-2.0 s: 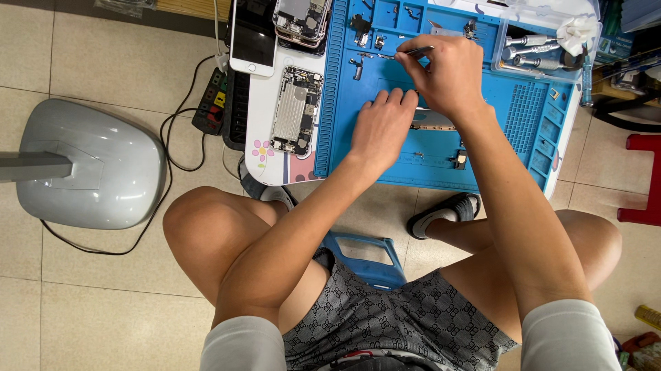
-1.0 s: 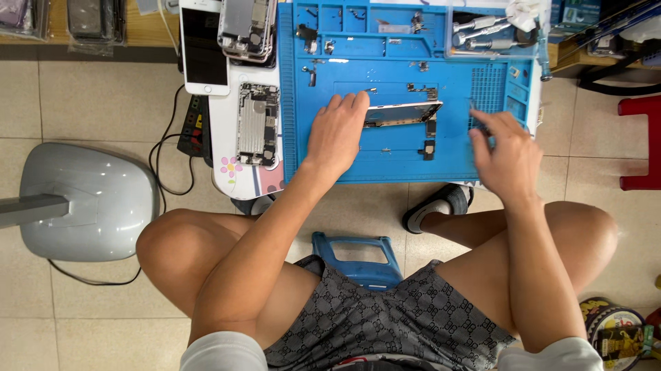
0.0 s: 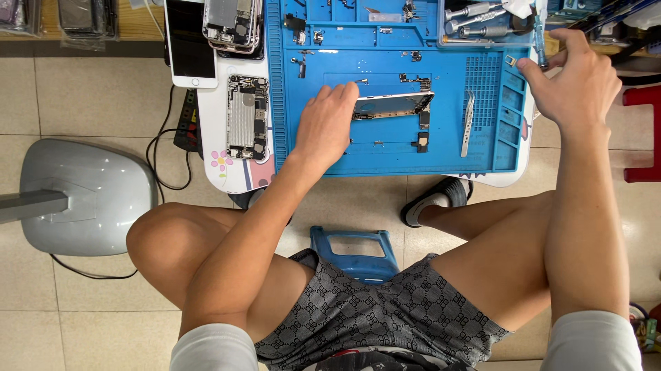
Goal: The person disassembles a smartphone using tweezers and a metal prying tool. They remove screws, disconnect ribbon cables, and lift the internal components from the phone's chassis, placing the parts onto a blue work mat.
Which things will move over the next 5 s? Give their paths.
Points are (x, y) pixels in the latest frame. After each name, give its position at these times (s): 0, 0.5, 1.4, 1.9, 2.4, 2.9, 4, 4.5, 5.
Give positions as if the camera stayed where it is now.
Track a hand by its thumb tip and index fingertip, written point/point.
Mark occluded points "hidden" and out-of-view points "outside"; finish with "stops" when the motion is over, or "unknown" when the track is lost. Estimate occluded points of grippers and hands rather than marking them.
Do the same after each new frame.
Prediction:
blue precision screwdriver: (539, 43) (536, 35) (391, 97) (383, 101) (381, 100) (364, 98) hidden hidden hidden
opened smartphone with attached screen: (387, 105) (387, 106) (373, 108) (368, 111) (367, 111) hidden hidden hidden hidden
left hand: (330, 125)/(349, 106) (336, 115)/(349, 104) (340, 117)/(352, 102) (341, 117)/(352, 103) (342, 116)/(353, 103) (342, 122)/(354, 100) (337, 120)/(350, 105) (337, 123)/(348, 119) (337, 126)/(349, 111)
right hand: (523, 57)/(555, 33) (536, 42)/(539, 29) (373, 97)/(381, 93) (365, 100)/(376, 97) (364, 98)/(377, 96) (352, 92)/(361, 90) (361, 93)/(352, 77) (345, 89)/(356, 87) (345, 91)/(359, 89)

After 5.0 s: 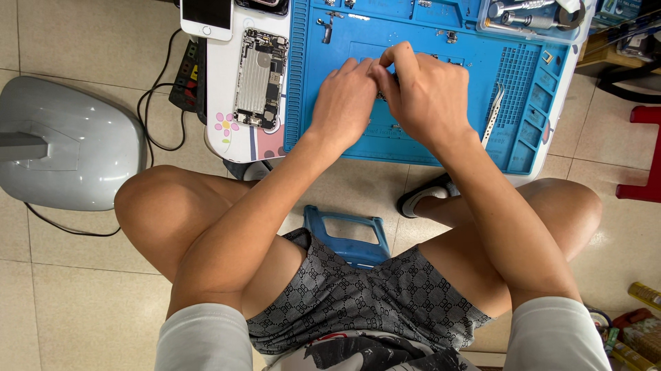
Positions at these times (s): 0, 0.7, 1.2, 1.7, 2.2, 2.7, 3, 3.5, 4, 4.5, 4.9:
blue precision screwdriver: hidden hidden hidden hidden hidden (394, 77) (394, 77) (397, 76) (411, 102) (413, 108) (416, 111)
opened smartphone with attached screen: hidden hidden hidden (377, 88) (376, 87) (376, 86) (377, 85) (379, 86) (397, 87) (411, 87) (415, 88)
left hand: (355, 102)/(372, 87) (356, 100)/(372, 90) (356, 94)/(369, 92) (374, 97)/(369, 91) (371, 94)/(367, 94) (372, 92)/(371, 90) (372, 92)/(372, 89) (371, 94)/(372, 89) (371, 97)/(378, 79) (366, 92)/(392, 73) (373, 96)/(394, 75)
right hand: (376, 63)/(392, 63) (389, 68)/(390, 64) (383, 65)/(383, 55) (383, 60)/(386, 48) (379, 63)/(380, 58) (386, 70)/(386, 54) (386, 72)/(385, 54) (390, 71)/(389, 58) (410, 97)/(411, 94) (417, 103)/(418, 105) (417, 106)/(423, 106)

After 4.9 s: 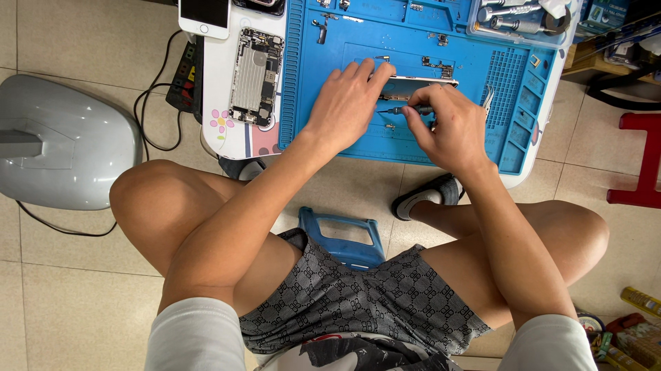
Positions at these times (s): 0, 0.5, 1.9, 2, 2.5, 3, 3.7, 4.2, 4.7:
metal tweezers: (487, 100) (487, 100) (487, 100) (487, 100) (487, 100) (487, 100) (508, 109) (523, 105) (465, 99)
blue precision screwdriver: (407, 110) (410, 112) (569, 44) (572, 42) (577, 28) (573, 44) stops
left hand: (366, 96)/(386, 76) (376, 107)/(385, 72) (383, 111)/(385, 73) (385, 109)/(385, 72) (379, 111)/(384, 71) (372, 101)/(385, 72) (378, 107)/(387, 72) (377, 108)/(387, 72) (372, 103)/(388, 72)
right hand: (408, 105)/(414, 105) (406, 107)/(413, 108) (556, 48)/(563, 48) (562, 42)/(569, 40) (563, 31)/(589, 23) (486, 104)/(503, 120) (502, 110)/(508, 111) (522, 107)/(509, 88) (443, 98)/(436, 100)

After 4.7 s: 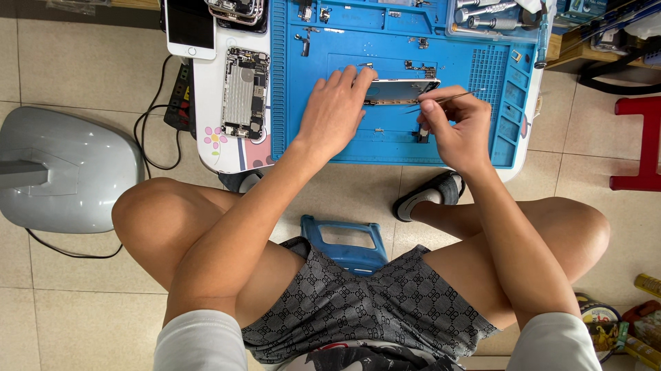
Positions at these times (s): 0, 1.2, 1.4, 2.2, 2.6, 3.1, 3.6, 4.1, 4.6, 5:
metal tweezers: (439, 101) (417, 107) (403, 113) (399, 112) (436, 99) (539, 50) (523, 78) (509, 94) stops
left hand: (359, 110)/(371, 79) (352, 108)/(369, 78) (353, 107)/(370, 78) (344, 104)/(368, 80) (346, 103)/(369, 79) (351, 108)/(368, 80) (353, 110)/(368, 81) stops
right hand: (425, 100)/(419, 103) (398, 105)/(394, 116) (382, 112)/(380, 115) (380, 110)/(380, 113) (403, 98)/(402, 103) (520, 35)/(504, 48) (499, 74)/(492, 81) (488, 93)/(487, 96) stops

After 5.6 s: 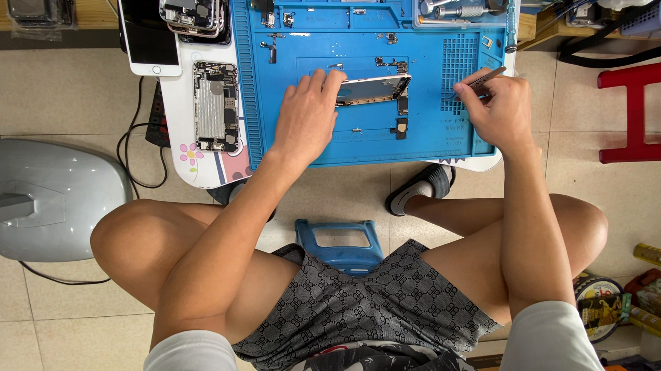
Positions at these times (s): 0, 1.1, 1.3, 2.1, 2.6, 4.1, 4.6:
metal tweezers: (480, 81) (479, 80) (486, 78) (483, 83) (484, 84) (484, 37) (492, 66)
left hand: (329, 113)/(340, 81) (329, 112)/(339, 82) (329, 111)/(340, 82) (328, 112)/(340, 83) (328, 112)/(339, 83) (315, 108)/(338, 89) (316, 116)/(341, 84)
right hand: (459, 85)/(464, 98) (457, 85)/(468, 102) (462, 84)/(469, 97) (461, 89)/(469, 101) (462, 89)/(468, 102) (465, 29)/(459, 39) (460, 51)/(451, 58)

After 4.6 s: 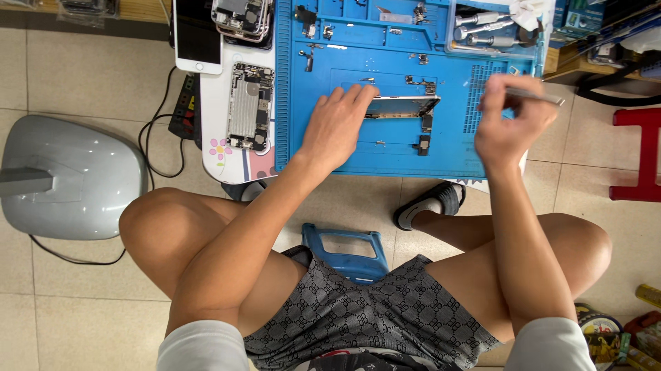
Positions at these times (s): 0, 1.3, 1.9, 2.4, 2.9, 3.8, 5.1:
metal tweezers: (525, 96) (391, 128) (392, 129) (438, 116) (357, 35) (434, 72) (409, 121)
small metal bracket: hidden hidden hidden (388, 109) (327, 51) (315, 56) (315, 56)
left hand: (344, 125)/(373, 97) (351, 125)/(373, 92) (348, 124)/(372, 92) (344, 122)/(374, 94) (351, 120)/(371, 96) (352, 116)/(375, 92) (352, 113)/(372, 97)
right hand: (495, 79)/(485, 84) (375, 119)/(374, 121) (376, 121)/(374, 123) (413, 113)/(413, 114) (335, 37)/(339, 47) (402, 64)/(397, 74) (392, 111)/(393, 117)

